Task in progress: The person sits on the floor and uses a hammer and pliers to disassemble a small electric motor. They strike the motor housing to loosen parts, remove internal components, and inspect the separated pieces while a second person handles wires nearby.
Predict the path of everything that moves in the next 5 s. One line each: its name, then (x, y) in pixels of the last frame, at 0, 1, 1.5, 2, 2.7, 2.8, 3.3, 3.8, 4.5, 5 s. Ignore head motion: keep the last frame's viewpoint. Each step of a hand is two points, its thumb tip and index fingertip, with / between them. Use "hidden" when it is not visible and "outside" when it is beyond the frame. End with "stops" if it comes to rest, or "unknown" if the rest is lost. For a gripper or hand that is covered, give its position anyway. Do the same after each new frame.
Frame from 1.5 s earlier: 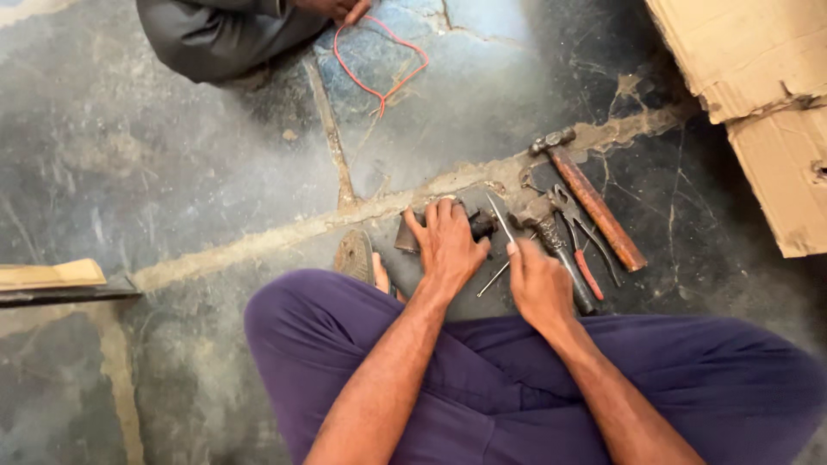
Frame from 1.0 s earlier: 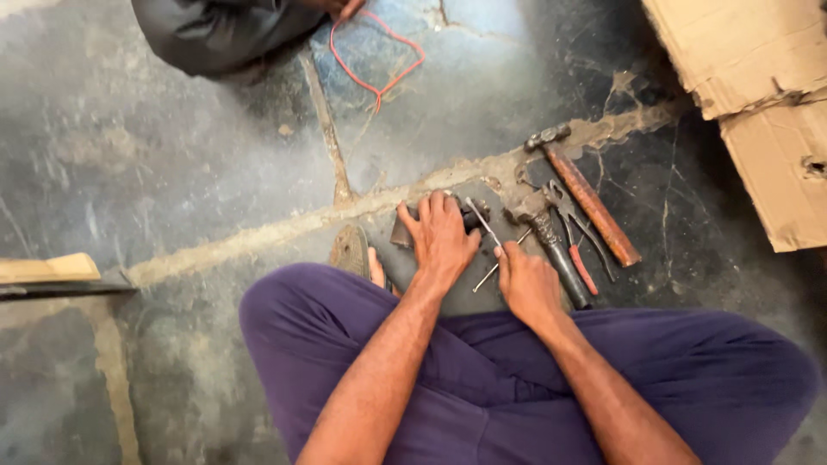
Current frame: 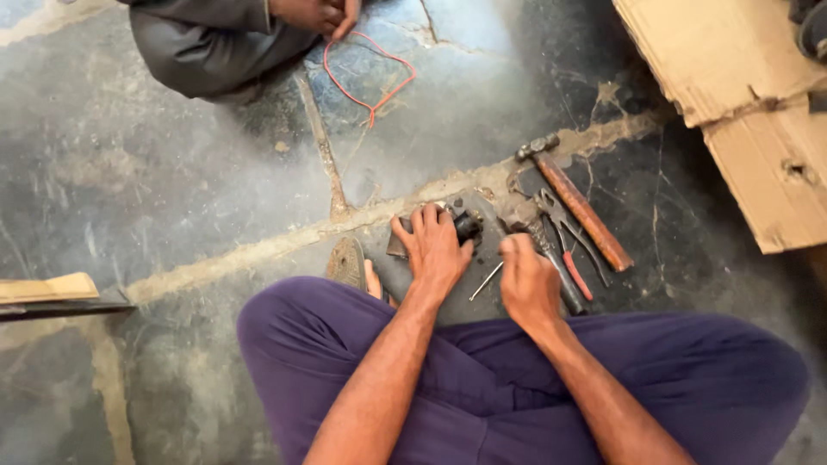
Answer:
black cylindrical motor coil: (465, 227) (461, 225) (468, 202) (478, 204) (453, 183) (454, 182) (467, 188) (441, 181) (443, 186) (438, 176)
red-handled pliers: (565, 238) (565, 238) (565, 238) (556, 220) (540, 212) (547, 204) (541, 215) (546, 209) (536, 204) (532, 223)
thin metal rod: (503, 226) (492, 234) (500, 252) stops
left hand: (472, 240)/(450, 212) (468, 238)/(443, 212) (476, 222)/(454, 189) (479, 224)/(466, 185) (451, 198)/(443, 172) (451, 198)/(446, 173) (452, 206)/(465, 180) (450, 191)/(422, 178) (432, 183)/(449, 193) (436, 183)/(438, 174)
right hand: (510, 242)/(510, 243) (496, 253)/(504, 259) (543, 242)/(558, 242) (556, 255)/(579, 228) (530, 255)/(530, 234) (528, 257)/(527, 228) (530, 264)/(544, 254) (522, 242)/(535, 252) (511, 242)/(519, 226) (525, 258)/(531, 240)

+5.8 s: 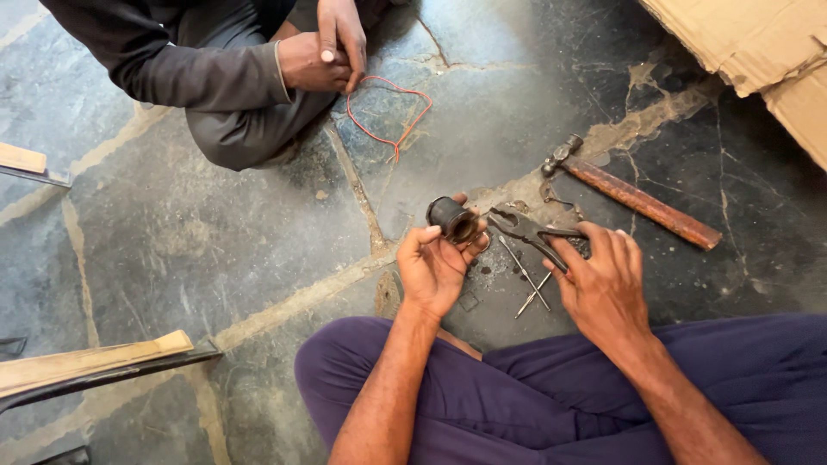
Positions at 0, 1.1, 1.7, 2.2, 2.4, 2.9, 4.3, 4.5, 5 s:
black cylindrical motor coil: (452, 220) (437, 229) (436, 226) (437, 224) (442, 227) (451, 224) (466, 217) stops
red-handled pliers: (532, 234) (505, 263) (512, 254) (510, 255) (513, 260) (513, 259) (545, 238) stops
left hand: (434, 228)/(460, 197) (404, 213)/(440, 205) (403, 213)/(430, 201) (405, 213)/(431, 200) (417, 214)/(434, 199) (431, 211)/(444, 198) (480, 225)/(449, 205) (481, 226)/(446, 204) (486, 230)/(446, 205)
right hand: (550, 267)/(554, 237) (547, 277)/(533, 249) (552, 276)/(537, 240) (550, 278)/(541, 252) (548, 284)/(542, 262) (545, 284)/(548, 268) (552, 267)/(559, 243) (555, 269)/(562, 241) (563, 269)/(569, 241)

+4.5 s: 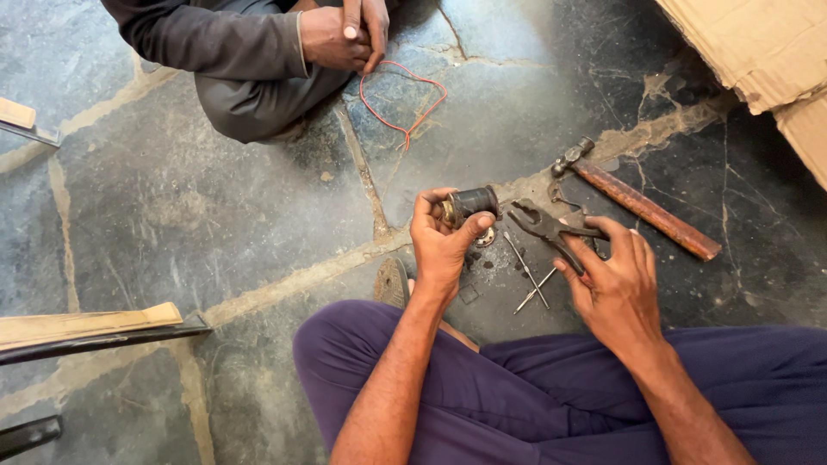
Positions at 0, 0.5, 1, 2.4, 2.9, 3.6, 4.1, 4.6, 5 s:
black cylindrical motor coil: (472, 205) (472, 206) (495, 218) (523, 239) (521, 235) (533, 247) (530, 241) (544, 244) (541, 241)
red-handled pliers: (552, 230) (554, 230) (553, 241) (549, 289) stops
left hand: (488, 216)/(454, 192) (492, 220)/(453, 192) (517, 239)/(480, 205) (541, 263)/(506, 225) (533, 252)/(508, 226) (537, 266)/(523, 234) (537, 258)/(520, 229) (533, 266)/(536, 238) (533, 263)/(533, 234)
right hand: (557, 264)/(567, 236) (566, 264)/(574, 237) (547, 259)/(564, 234) (549, 247)/(553, 235) (544, 256)/(549, 236) (558, 251)/(563, 244) (556, 253)/(564, 236) (571, 244)/(577, 239) (559, 249)/(566, 236)

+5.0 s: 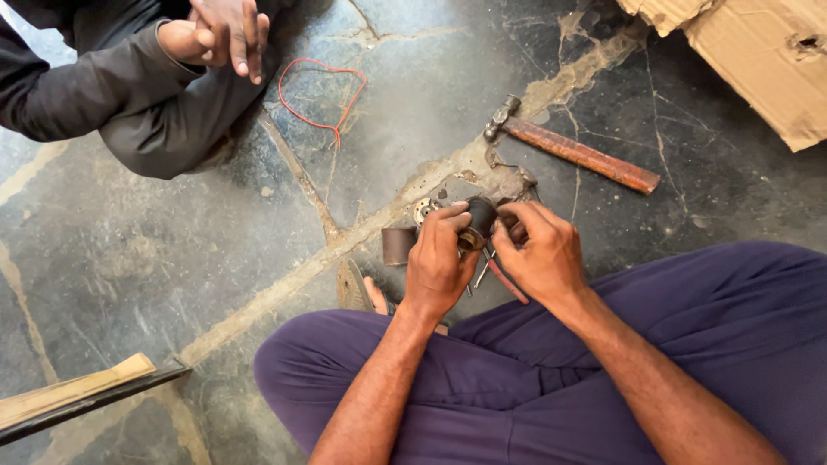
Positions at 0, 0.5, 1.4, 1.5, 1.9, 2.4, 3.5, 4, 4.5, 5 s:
black cylindrical motor coil: (477, 221) (485, 223) (481, 235) (471, 229) (448, 210) (404, 198) (322, 186) (316, 199) (382, 205) (391, 205)
red-handled pliers: (501, 271) (501, 271) (501, 271) (501, 271) (501, 271) (501, 271) (501, 271) (501, 271) (471, 231) (468, 219)
thin dark wire strand: hidden hidden hidden hidden hidden hidden (373, 93) (406, 119) (436, 144) (430, 133)
left hand: (477, 243)/(466, 216) (476, 247)/(478, 224) (488, 253)/(469, 210) (475, 246)/(462, 203) (456, 223)/(440, 194) (412, 214)/(391, 182) (289, 203)/(313, 192) (287, 206)/(333, 203) (349, 203)/(380, 217) (360, 200)/(405, 213)
right hand: (498, 225)/(502, 210) (504, 226)/(510, 222) (524, 205)/(498, 188) (527, 196)/(483, 192) (485, 244)/(478, 237) (591, 165)/(595, 158) (508, 209)/(532, 126) (529, 219)/(561, 158) (490, 281)/(491, 239) (477, 252)/(464, 237)

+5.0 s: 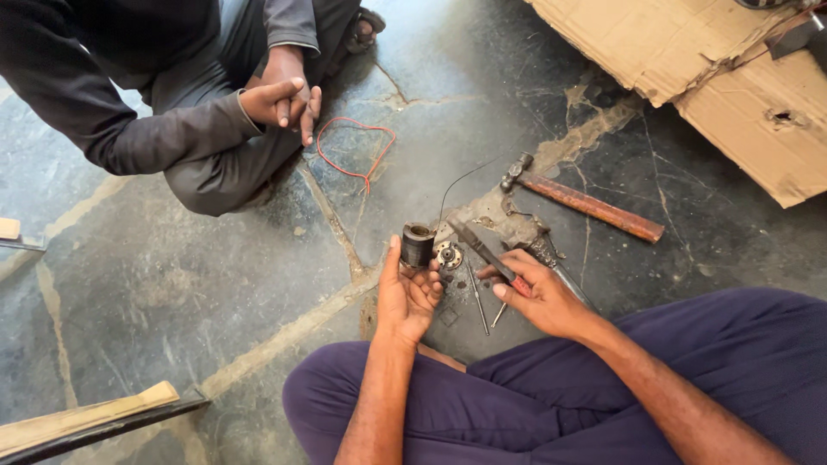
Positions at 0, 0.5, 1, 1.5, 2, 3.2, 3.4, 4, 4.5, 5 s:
black cylindrical motor coil: (417, 245) (420, 247) (420, 248) (419, 247) (428, 244) (359, 249) (361, 251) (389, 244) (388, 248) (398, 254)
red-handled pliers: (491, 258) (487, 267) (485, 262) (484, 263) (514, 232) (557, 231) (541, 234) (519, 248) (554, 244) (558, 220)
thin dark wire strand: (455, 183) (450, 182) (452, 183) (455, 183) (443, 205) (422, 216) (419, 218) hidden hidden (465, 200)
left hand: (390, 240)/(430, 253) (394, 241)/(431, 256) (395, 241)/(433, 257) (393, 241)/(429, 257) (417, 244)/(413, 236) (337, 251)/(366, 243) (343, 252)/(373, 245) (401, 255)/(371, 227) (395, 258)/(368, 230) (395, 254)/(396, 246)
right hand: (496, 291)/(483, 277) (492, 290)/(491, 278) (491, 290)/(482, 285) (490, 292)/(481, 284) (515, 259)/(515, 266) (551, 240)/(551, 255) (541, 252)/(544, 266) (524, 280)/(523, 278) (565, 267)/(577, 251) (554, 246)/(542, 243)

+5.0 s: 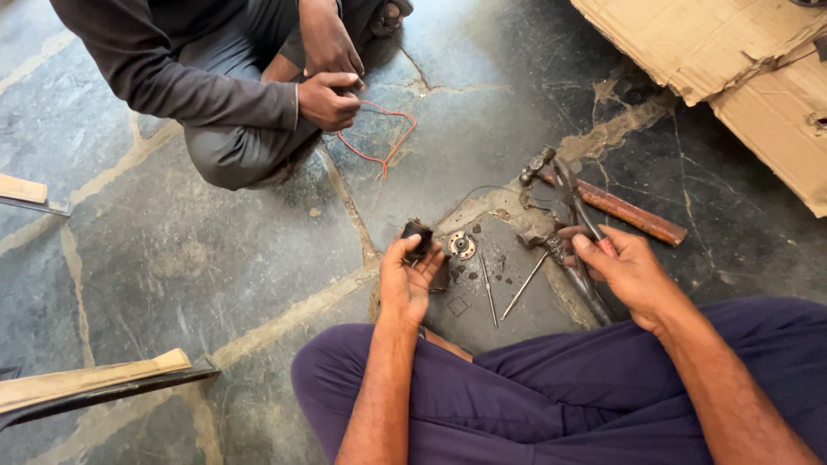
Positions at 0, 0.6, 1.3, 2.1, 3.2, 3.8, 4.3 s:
black cylindrical motor coil: (416, 239) (355, 242) (422, 229) (454, 221) (442, 229) (497, 250) (492, 260)
red-handled pliers: (584, 214) (590, 219) (542, 235) (522, 239) (553, 237) (540, 279) (540, 279)
thin dark wire strand: (488, 189) (471, 174) (446, 154) stops
left hand: (413, 239)/(414, 231) (338, 233)/(342, 234) (437, 224)/(412, 213) (470, 226)/(451, 200) (449, 230)/(438, 208) (508, 263)/(504, 235) (506, 274)/(499, 241)
right hand: (577, 241)/(564, 238) (591, 248)/(603, 235) (547, 265)/(540, 248) (546, 269)/(555, 261) (564, 262)/(579, 261) (529, 285)/(553, 207) (545, 254)/(545, 248)

